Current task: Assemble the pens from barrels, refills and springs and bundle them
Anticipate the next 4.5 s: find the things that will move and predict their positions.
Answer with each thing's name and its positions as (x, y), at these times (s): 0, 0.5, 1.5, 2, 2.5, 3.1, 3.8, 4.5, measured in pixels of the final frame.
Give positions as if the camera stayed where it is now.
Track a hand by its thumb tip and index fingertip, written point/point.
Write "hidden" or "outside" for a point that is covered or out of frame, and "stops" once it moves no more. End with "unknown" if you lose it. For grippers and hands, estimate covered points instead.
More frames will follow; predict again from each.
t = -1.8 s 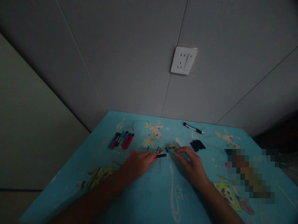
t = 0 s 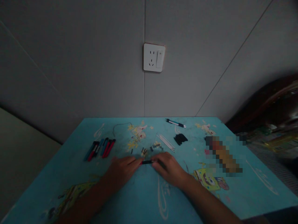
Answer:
red pen with black grip: (142, 162) (142, 163) (140, 166) (137, 156) (132, 161) (134, 168) (136, 175) (137, 169)
small silver pen tip: (153, 161) (154, 162) hidden hidden (143, 177) (138, 190) (139, 195) (140, 188)
left hand: (138, 165)/(142, 162) (139, 166)/(143, 161) (138, 165)/(144, 160) (134, 154)/(130, 139) (132, 151)/(128, 141) (137, 156)/(136, 142) (139, 160)/(138, 150) (135, 158)/(132, 148)
right hand: (153, 165)/(152, 164) (154, 162)/(154, 165) (153, 166)/(155, 175) (154, 163)/(153, 174) (153, 169)/(150, 174) (151, 174)/(153, 179) (149, 176)/(152, 180) (147, 181)/(148, 180)

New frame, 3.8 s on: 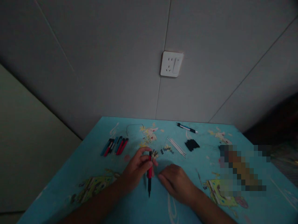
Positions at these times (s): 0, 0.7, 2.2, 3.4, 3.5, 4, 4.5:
red pen with black grip: (150, 174) (150, 169) (188, 129) (185, 131) stops
small silver pen tip: (149, 195) (150, 189) hidden (195, 135) stops
left hand: (151, 161)/(150, 151) (148, 158)/(144, 148) (142, 160)/(149, 158) (138, 152)/(139, 152) (137, 151)/(138, 151) (154, 166)/(155, 166) (155, 175)/(158, 174)
right hand: (159, 178)/(162, 183) (158, 182)/(159, 182) (194, 134)/(195, 131) (183, 149)/(179, 145) (183, 149)/(179, 147) (160, 175)/(155, 172) (159, 175)/(158, 172)

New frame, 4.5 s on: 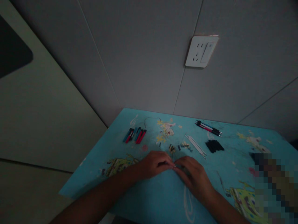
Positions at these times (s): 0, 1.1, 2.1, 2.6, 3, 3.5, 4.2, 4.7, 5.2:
red pen barrel with black clip: (142, 137) (144, 135) (162, 145) (161, 146) (161, 143) (177, 154) (173, 158) (167, 149) (162, 148)
small white pen plunger: (175, 166) (178, 162) (178, 161) (181, 159) (183, 158) (187, 156) hidden hidden hidden
left hand: (173, 168)/(175, 169) (146, 135)/(145, 136) (161, 144)/(159, 138) (160, 145)/(160, 137) (160, 143)/(159, 135) (168, 153)/(165, 150) (175, 168)/(175, 165) (168, 152)/(169, 154) (164, 151)/(166, 145)
right hand: (176, 170)/(174, 166) (181, 168)/(178, 166) (181, 164)/(179, 162) (178, 175)/(179, 172) (171, 186)/(171, 186) (190, 158)/(188, 157) (187, 164)/(182, 156) (182, 163)/(179, 162) (184, 161)/(182, 161)

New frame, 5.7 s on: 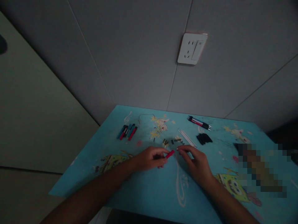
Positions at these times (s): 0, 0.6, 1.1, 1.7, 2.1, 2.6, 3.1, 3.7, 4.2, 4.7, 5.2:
red pen barrel with black clip: (167, 156) (170, 157) (177, 150) (174, 149) (174, 150) (177, 149) (187, 140) (178, 146) (169, 147) (165, 155) (167, 154)
left hand: (167, 162)/(171, 157) (169, 166)/(171, 158) (167, 157)/(170, 150) (167, 159)/(172, 148) (168, 162)/(173, 150) (171, 163)/(174, 153) (170, 162)/(174, 157) (170, 160)/(172, 144) (161, 145)/(163, 144) (160, 150)/(162, 149) (167, 160)/(170, 154)
right hand: (182, 152)/(178, 150) (178, 159)/(175, 154) (185, 146)/(184, 141) (180, 148)/(177, 145) (179, 147)/(176, 144) (184, 152)/(180, 144) (196, 133)/(192, 131) (189, 140)/(186, 136) (175, 149)/(173, 146) (170, 158)/(165, 156) (176, 152)/(172, 149)

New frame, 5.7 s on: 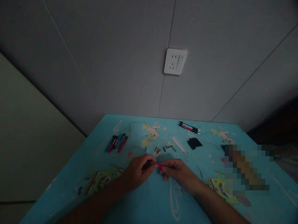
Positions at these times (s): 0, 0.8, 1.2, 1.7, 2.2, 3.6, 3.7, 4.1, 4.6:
red pen barrel with black clip: (156, 166) (156, 159) (150, 152) (152, 155) (152, 155) (153, 163) (155, 162) (154, 163) (146, 146)
small white pen plunger: hidden (168, 153) (165, 153) (167, 154) (167, 156) (161, 164) (165, 162) (165, 162) hidden
left hand: (155, 166)/(154, 164) (156, 163)/(158, 161) (154, 157)/(156, 155) (153, 158)/(155, 155) (152, 157)/(155, 156) (157, 165)/(157, 167) (157, 165)/(157, 166) (156, 165)/(157, 166) (148, 149)/(151, 152)
right hand: (163, 170)/(158, 169) (174, 157)/(169, 154) (170, 158)/(165, 156) (172, 156)/(169, 154) (172, 159)/(169, 157) (162, 168)/(160, 165) (165, 165)/(163, 162) (166, 166)/(164, 163) (169, 159)/(165, 156)

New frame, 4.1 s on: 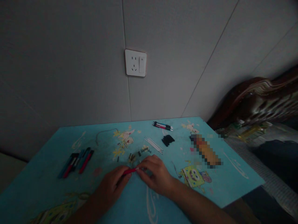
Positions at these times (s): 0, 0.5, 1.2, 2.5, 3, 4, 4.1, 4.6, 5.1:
red pen barrel with black clip: (129, 172) (115, 157) (123, 170) (121, 166) (119, 168) (122, 170) (120, 170) (121, 174) hidden
thin white pen refill: hidden hidden (154, 147) (146, 149) (136, 162) (128, 165) (128, 164) (127, 170) (132, 171)
left hand: (130, 174)/(132, 174) (117, 160)/(123, 162) (123, 170)/(128, 160) (123, 165)/(127, 162) (124, 168)/(129, 165) (125, 169)/(128, 168) (124, 168)/(127, 168) (128, 170)/(125, 171) (129, 176)/(129, 178)
right hand: (139, 173)/(137, 170) (144, 163)/(141, 161) (157, 149)/(157, 148) (157, 150)/(155, 151) (151, 159)/(148, 161) (138, 168)/(134, 161) (140, 165)/(136, 159) (142, 163)/(140, 162) (142, 165)/(139, 161)

